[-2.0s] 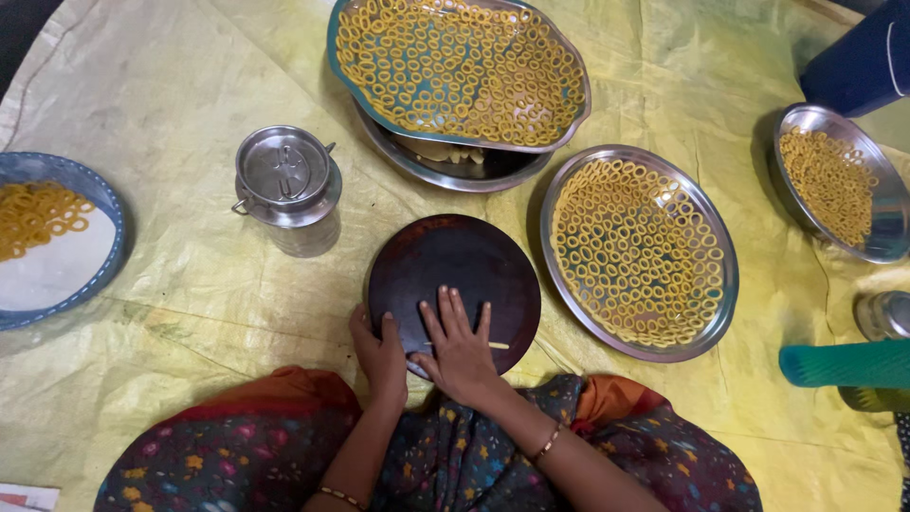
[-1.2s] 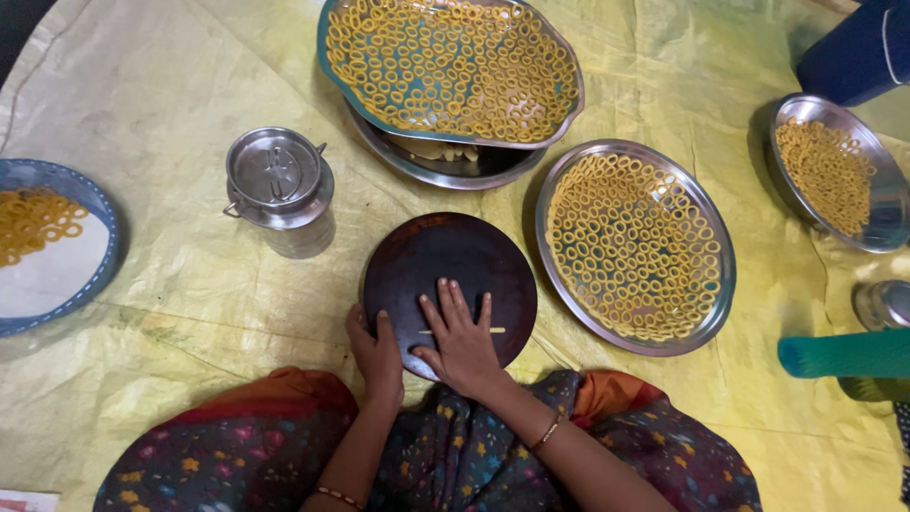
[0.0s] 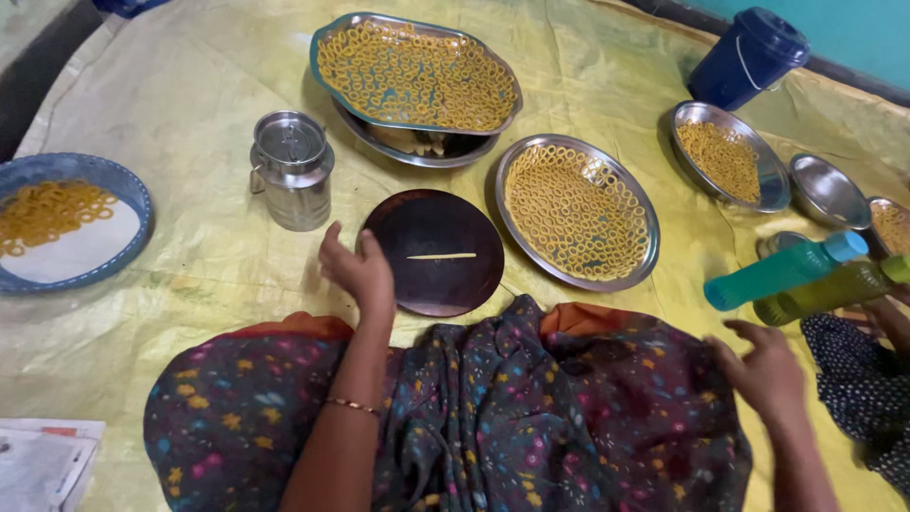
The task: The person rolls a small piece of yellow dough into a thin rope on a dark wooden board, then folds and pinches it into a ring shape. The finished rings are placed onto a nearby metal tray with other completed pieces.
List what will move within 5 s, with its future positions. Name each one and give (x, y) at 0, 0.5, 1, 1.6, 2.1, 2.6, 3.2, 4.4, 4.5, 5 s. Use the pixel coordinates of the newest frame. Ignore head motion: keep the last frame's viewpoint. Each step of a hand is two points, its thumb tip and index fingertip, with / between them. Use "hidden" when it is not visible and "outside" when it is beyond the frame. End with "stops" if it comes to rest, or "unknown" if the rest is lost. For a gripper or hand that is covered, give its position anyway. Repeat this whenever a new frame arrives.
left hand: (367, 236)/(336, 227) (420, 207)/(401, 191) (408, 230)/(385, 216) (422, 243)/(399, 232) (396, 255)/(376, 243) (413, 252)/(396, 240) (368, 267)/(351, 256) (491, 364)/(500, 357) (481, 364)/(485, 359) (392, 235)/(382, 220)
right hand: (706, 340)/(727, 322) (803, 362)/(825, 380) (715, 273)/(730, 264) (679, 402)/(673, 398) outside outside outside (652, 346)/(662, 347) (620, 300)/(627, 296) (517, 288)/(516, 277)

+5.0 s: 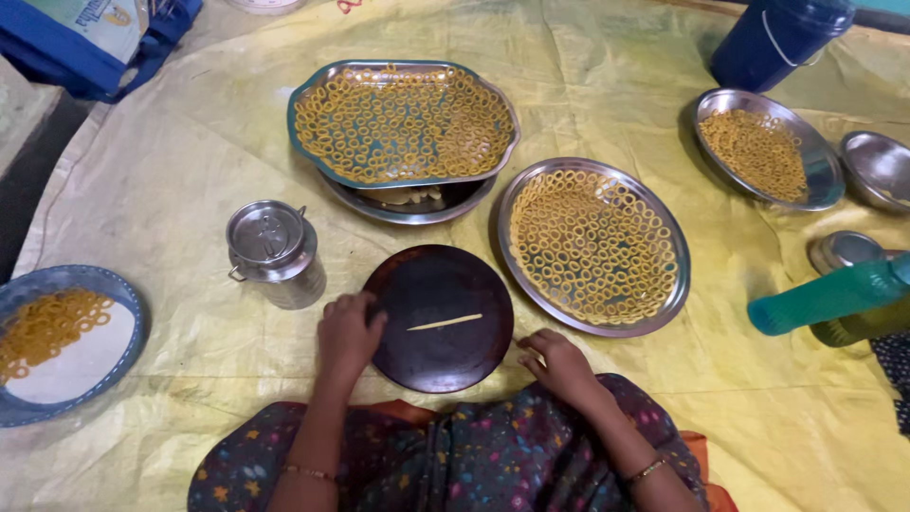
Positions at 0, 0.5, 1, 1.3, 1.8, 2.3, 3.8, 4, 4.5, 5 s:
thin yellow dough rope: (445, 323) (442, 324) (440, 323) (441, 323) (415, 323) (419, 354) (433, 319) (426, 343) (437, 320) (435, 322)
left hand: (382, 317)/(370, 301) (361, 307)/(350, 297) (364, 310)/(354, 299) stops
right hand: (522, 360)/(521, 345) (414, 333)/(409, 315) (392, 310)/(395, 299) (412, 332)/(412, 319) (412, 294)/(421, 270) (412, 390)/(426, 337) (420, 275)/(443, 242) (409, 333)/(421, 288) (427, 281)/(450, 248) (421, 297)/(436, 261)

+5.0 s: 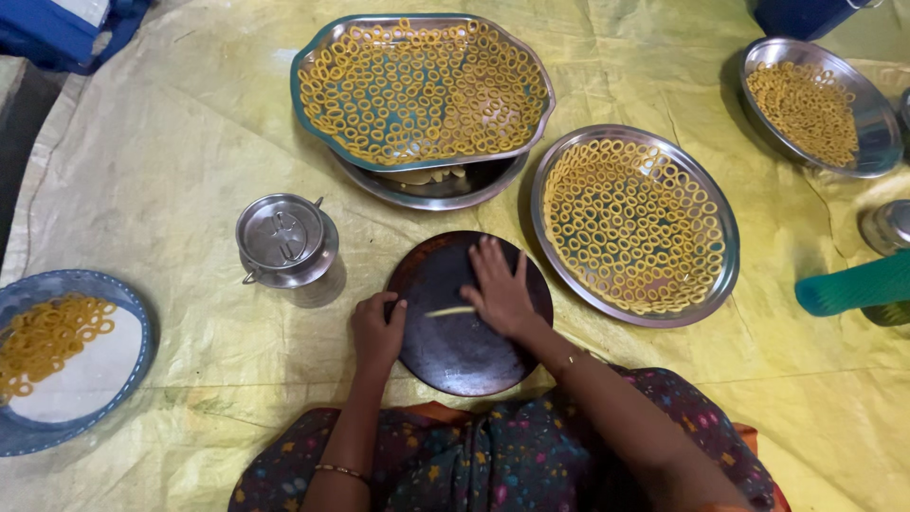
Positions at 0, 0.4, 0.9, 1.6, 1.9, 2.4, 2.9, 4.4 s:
thin yellow dough rope: (469, 309) (470, 340) (476, 298) (477, 337) (475, 307) (478, 341) (471, 305) (475, 346)
right hand: (461, 289)/(474, 248) (466, 347)/(474, 300) (476, 247)/(494, 211) (439, 366)/(445, 312) (441, 273)/(451, 236) (415, 375)/(418, 317) (409, 281)/(419, 236) (451, 362)/(458, 310)

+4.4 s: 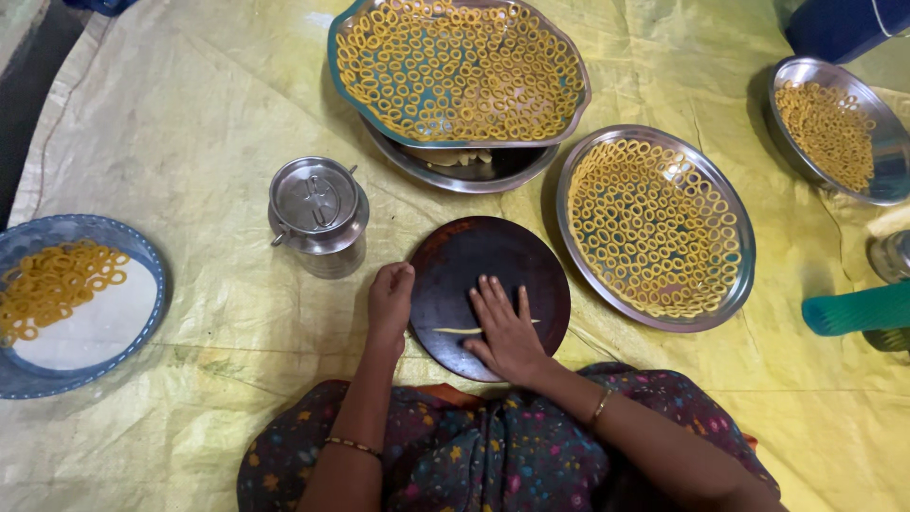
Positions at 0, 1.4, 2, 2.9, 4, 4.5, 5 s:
thin yellow dough rope: (486, 329) (481, 281) (487, 315) stops
left hand: (410, 269)/(412, 269) (401, 268)/(404, 266) (407, 274)/(400, 268) (466, 335)/(424, 308) (470, 355)/(445, 311) (467, 345)/(429, 303) (463, 333)/(410, 298)
right hand: (465, 342)/(476, 291) (432, 267)/(457, 220) (461, 360)/(472, 303) (530, 334)/(545, 317) (549, 318)/(555, 296) (538, 330)/(540, 305) (528, 329)/(539, 305)

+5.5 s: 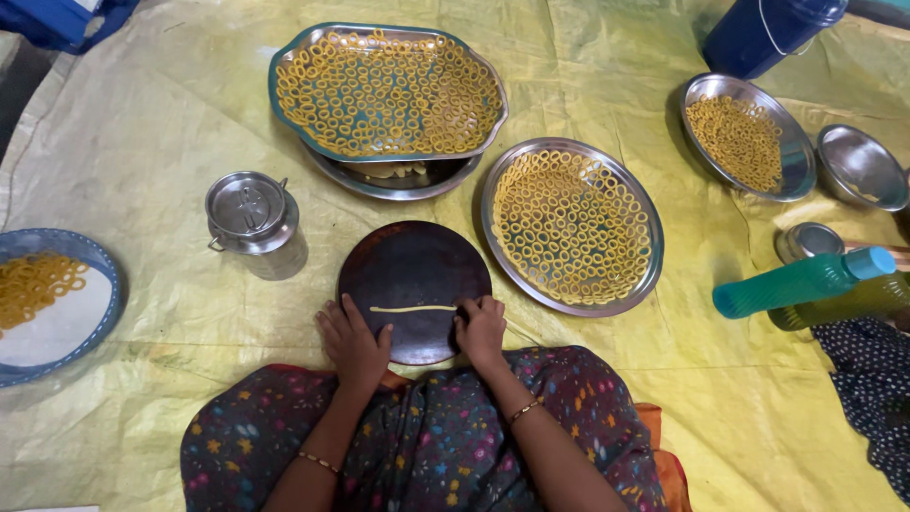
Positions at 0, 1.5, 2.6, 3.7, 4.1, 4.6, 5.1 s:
thin yellow dough rope: (417, 309) (415, 305) (421, 301) (427, 292) (426, 296) (431, 298) (428, 286)
left hand: (390, 328)/(343, 297) (362, 269)/(338, 253) (363, 269)/(344, 254) (362, 271)/(346, 257) (360, 267)/(342, 256) (355, 267)/(327, 253) (349, 265)/(326, 255)
right hand: (458, 320)/(458, 304) (420, 286)/(445, 256) (423, 290)/(439, 253) (432, 263)/(452, 228) (394, 282)/(412, 242) (404, 275)/(430, 242) (362, 280)/(377, 236)

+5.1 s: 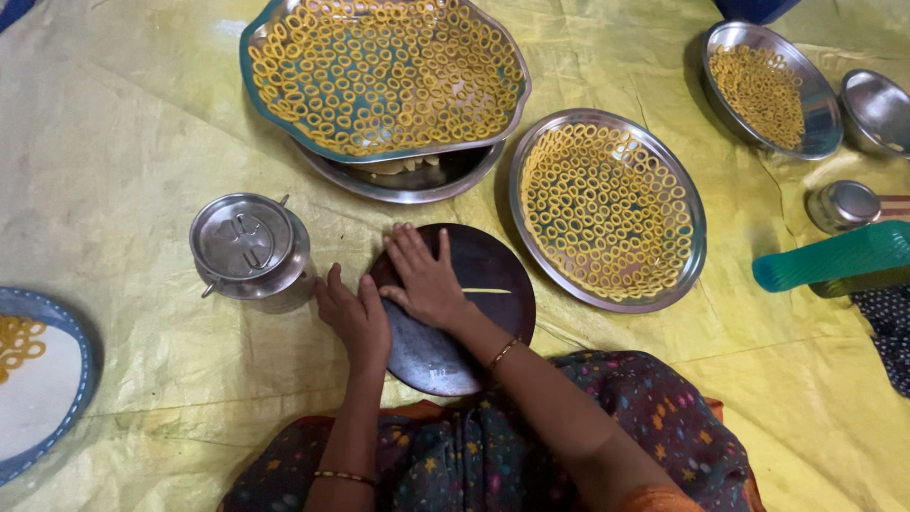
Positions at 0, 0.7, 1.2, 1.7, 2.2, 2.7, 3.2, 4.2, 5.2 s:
thin yellow dough rope: (458, 290) (456, 293) (457, 283) (443, 286) (442, 292) (445, 310) (441, 283) (441, 299) (440, 311)
left hand: (367, 278)/(334, 267) (368, 278)/(345, 267) (368, 274)/(343, 268) (369, 277)/(341, 269) (369, 279)/(346, 268) (373, 279)/(348, 267) (363, 278)/(325, 267) (348, 279)/(324, 270) (340, 282)/(338, 269)
right hand: (381, 291)/(390, 237) (373, 295)/(383, 245) (416, 296)/(412, 272) (399, 286)/(404, 258) (419, 277)/(431, 230) (407, 353)/(410, 292) (382, 273)/(388, 223) (378, 310)/(377, 256) (399, 336)/(395, 281)

